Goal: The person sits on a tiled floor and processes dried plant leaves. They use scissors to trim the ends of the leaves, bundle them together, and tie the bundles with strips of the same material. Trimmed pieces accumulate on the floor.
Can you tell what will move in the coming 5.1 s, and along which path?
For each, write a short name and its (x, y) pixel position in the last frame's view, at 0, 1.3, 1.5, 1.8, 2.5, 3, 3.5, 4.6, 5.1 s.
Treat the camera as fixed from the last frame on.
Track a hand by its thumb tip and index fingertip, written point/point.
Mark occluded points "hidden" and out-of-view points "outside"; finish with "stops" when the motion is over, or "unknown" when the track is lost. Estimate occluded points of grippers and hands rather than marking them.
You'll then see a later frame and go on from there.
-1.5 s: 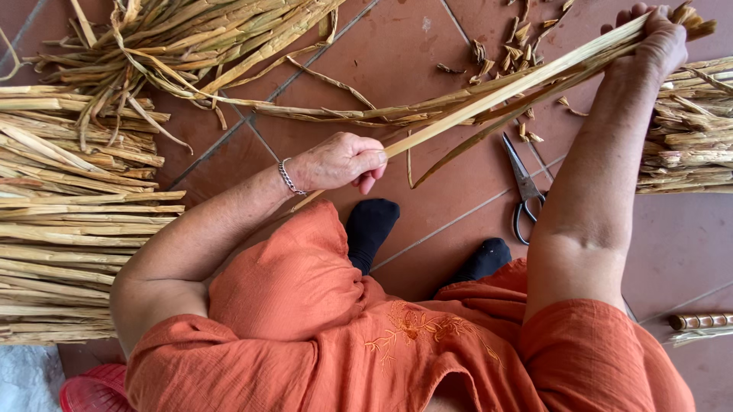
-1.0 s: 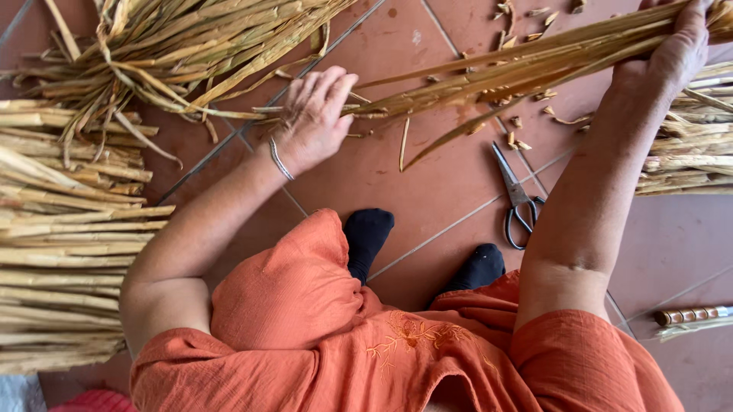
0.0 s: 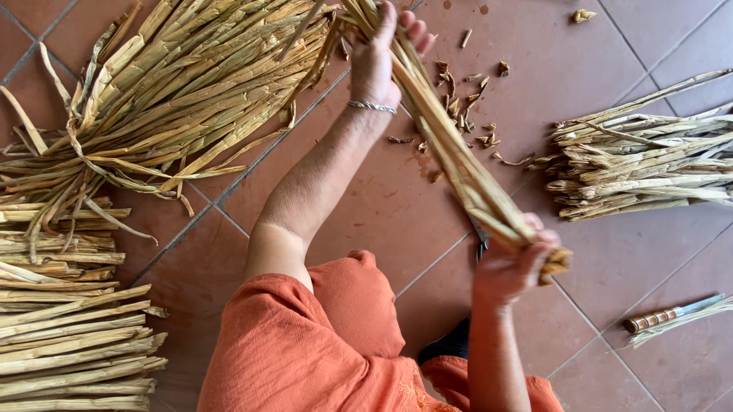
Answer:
black-handled scissors: (481, 243) (484, 230) (484, 229) (482, 231) (471, 201) (463, 200) (461, 204) (474, 192) (512, 206)
small bunch of dried leaves: (441, 137) (395, 144) (393, 144) (393, 146) (401, 153) (397, 158) (397, 159) (399, 167) (391, 168)
left hand: (386, 8)/(402, 19) (445, 118)/(438, 118) (442, 103)/(435, 114) (440, 110)/(433, 116) (445, 119)/(443, 120) (444, 128)/(441, 133) (442, 133)/(442, 131) (442, 147)/(443, 143) (432, 149)/(435, 147)
right hand: (546, 250)/(535, 241) (487, 250)/(501, 235) (482, 256)/(500, 236) (481, 261)/(499, 237) (448, 224)/(479, 196) (449, 217)/(467, 194) (456, 219)/(454, 198) (462, 210)/(479, 186) (508, 218)/(497, 196)

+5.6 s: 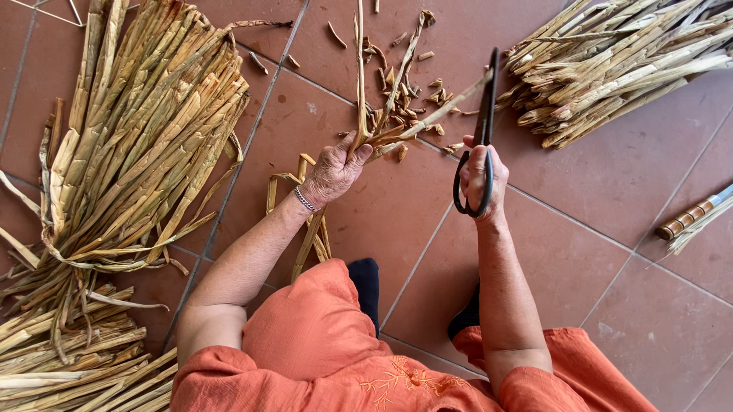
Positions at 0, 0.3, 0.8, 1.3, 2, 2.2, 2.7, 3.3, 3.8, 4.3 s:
black-handled scissors: (483, 137) (476, 132) (467, 124) (463, 128) (462, 109) (489, 111) (450, 132) (463, 125) (410, 157) (405, 154)
small bunch of dried leaves: (338, 174) (339, 179) (337, 181) (338, 181) (341, 187) (340, 186) (339, 199) (332, 194) (291, 156) (290, 144)
left hand: (368, 150)/(370, 127) (370, 157)/(371, 134) (372, 163)/(377, 146) (370, 163)/(373, 147) (370, 178)/(375, 165) (370, 176)/(373, 163) (378, 194)/(392, 170) (364, 188)/(380, 169) (319, 121)/(311, 121) (306, 102)/(316, 99)
right hand: (479, 146)/(466, 141) (474, 146)/(475, 124) (463, 136)/(454, 131) (472, 144)/(450, 136) (459, 124)/(458, 107) (493, 118)/(467, 115) (483, 140)/(433, 136) (477, 121)/(445, 131) (411, 187)/(420, 156) (406, 270)/(406, 226)

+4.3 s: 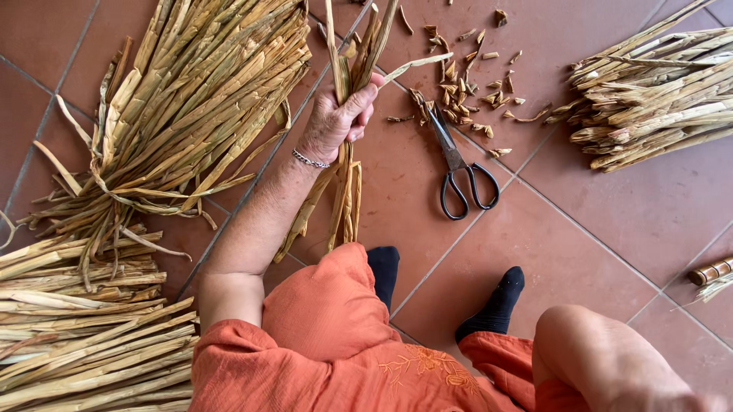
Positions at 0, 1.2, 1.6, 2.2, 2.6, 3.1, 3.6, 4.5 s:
small bunch of dried leaves: (347, 126) (365, 109) (455, 77) (637, 74) outside hidden hidden hidden
left hand: (373, 87)/(381, 86) (391, 32)/(423, 12) unknown
right hand: (447, 270)/(455, 227) (367, 186)/(395, 87) (458, 32)/(445, 36) outside outside (685, 97)/(722, 77) (603, 102)/(633, 68) (642, 58)/(701, 28)

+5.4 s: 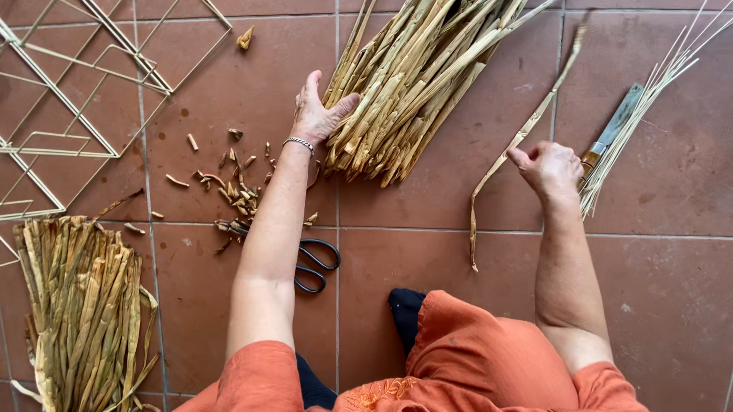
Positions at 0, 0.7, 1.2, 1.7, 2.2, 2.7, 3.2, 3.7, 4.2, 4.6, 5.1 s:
thick bundle of trimmed dried leaves: (421, 74) (412, 112) (385, 143) (378, 131) (382, 118) (380, 132) stops
thin dried leaf tying strip: (518, 140) (517, 156) (517, 156) (517, 156) (545, 161) (415, 179) (425, 182) (388, 173) (348, 200) (356, 182) (368, 184)
left hand: (358, 101)/(316, 71) (399, 172)/(374, 128) (384, 217)/(373, 179) (364, 198)/(378, 183) (359, 202)/(373, 185) (364, 204)/(381, 190) (378, 212)/(361, 174) (357, 169)/(357, 158) (373, 176)/(372, 168) (374, 179)/(368, 170) (385, 187)/(376, 174)
right hand: (505, 146)/(519, 153) (410, 151)/(399, 153) (380, 196)/(373, 192) (426, 161)/(415, 170) (544, 121)/(550, 120) (419, 180)/(419, 175) (438, 184)/(440, 178) (414, 187)/(408, 175) (381, 192)/(364, 185) (380, 174)/(386, 165) (392, 176)/(393, 179)

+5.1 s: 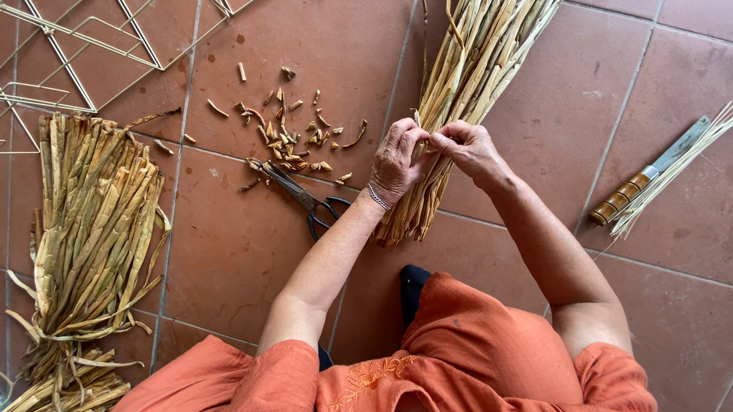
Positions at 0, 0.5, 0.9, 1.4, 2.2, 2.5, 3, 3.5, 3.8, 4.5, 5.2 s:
thick bundle of trimmed dried leaves: (464, 86) (464, 86) (464, 86) (464, 86) (464, 86) (464, 86) (464, 86) (464, 86) (464, 86) (470, 58) (415, 29)
thin dried leaf tying strip: (428, 140) (433, 141) (433, 140) (433, 136) (433, 140) (433, 139) (430, 138) (439, 138) (439, 141) (434, 134) (442, 76)
left hand: (427, 148)/(423, 131) (417, 145)/(413, 143) (412, 146)/(411, 153) (394, 156)/(388, 161) (401, 111)/(401, 126) (391, 118)/(407, 110) (438, 141)/(443, 122) (434, 126)/(436, 122) (425, 123)/(426, 108) (436, 168)/(401, 138) (432, 180)/(402, 102)
right hand: (434, 137)/(432, 141) (444, 137)/(451, 140) (448, 128)/(464, 137) (470, 118)/(485, 126) (460, 105)/(467, 116) (453, 120)/(458, 122) (428, 140)/(434, 121) (443, 139)/(455, 135) (445, 124)/(456, 122) (454, 150)/(462, 150) (475, 101)/(446, 87)

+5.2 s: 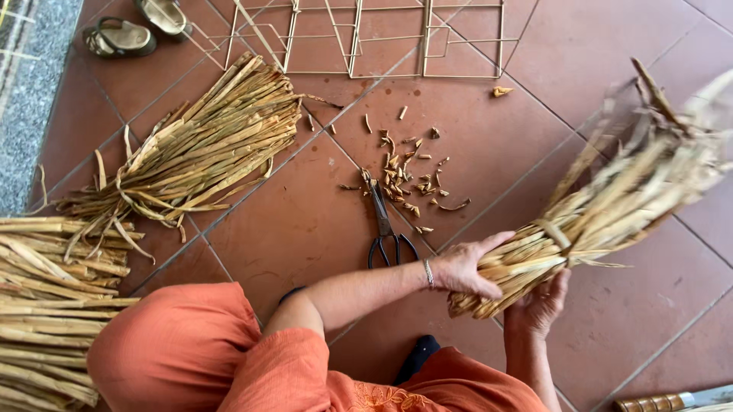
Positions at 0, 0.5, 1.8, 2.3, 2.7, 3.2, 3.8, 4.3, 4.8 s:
thick bundle of trimmed dried leaves: (607, 206) outside hidden hidden hidden hidden hidden hidden hidden
thin dried leaf tying strip: (557, 237) outside hidden hidden hidden hidden hidden hidden hidden
single long dried leaf: hidden hidden hidden hidden (309, 127) (281, 203) (332, 180) (337, 174) (342, 200)
left hand: (499, 298)/(513, 229) (408, 58)/outside (244, 21)/(246, 30) (280, 108)/(279, 112) (307, 136)/(315, 145) (309, 141)/(319, 152) (315, 159)/(326, 171) (309, 163)/(317, 179) (283, 203)/(279, 205)
right hand: (568, 271)/(546, 245) (505, 221)/(496, 218) (353, 188)/(358, 187) (331, 158)/(333, 163) (312, 111)/(307, 113) (299, 120)/(290, 133) (364, 116)/(356, 126) (382, 106)/(375, 114) (382, 128)/(373, 136)

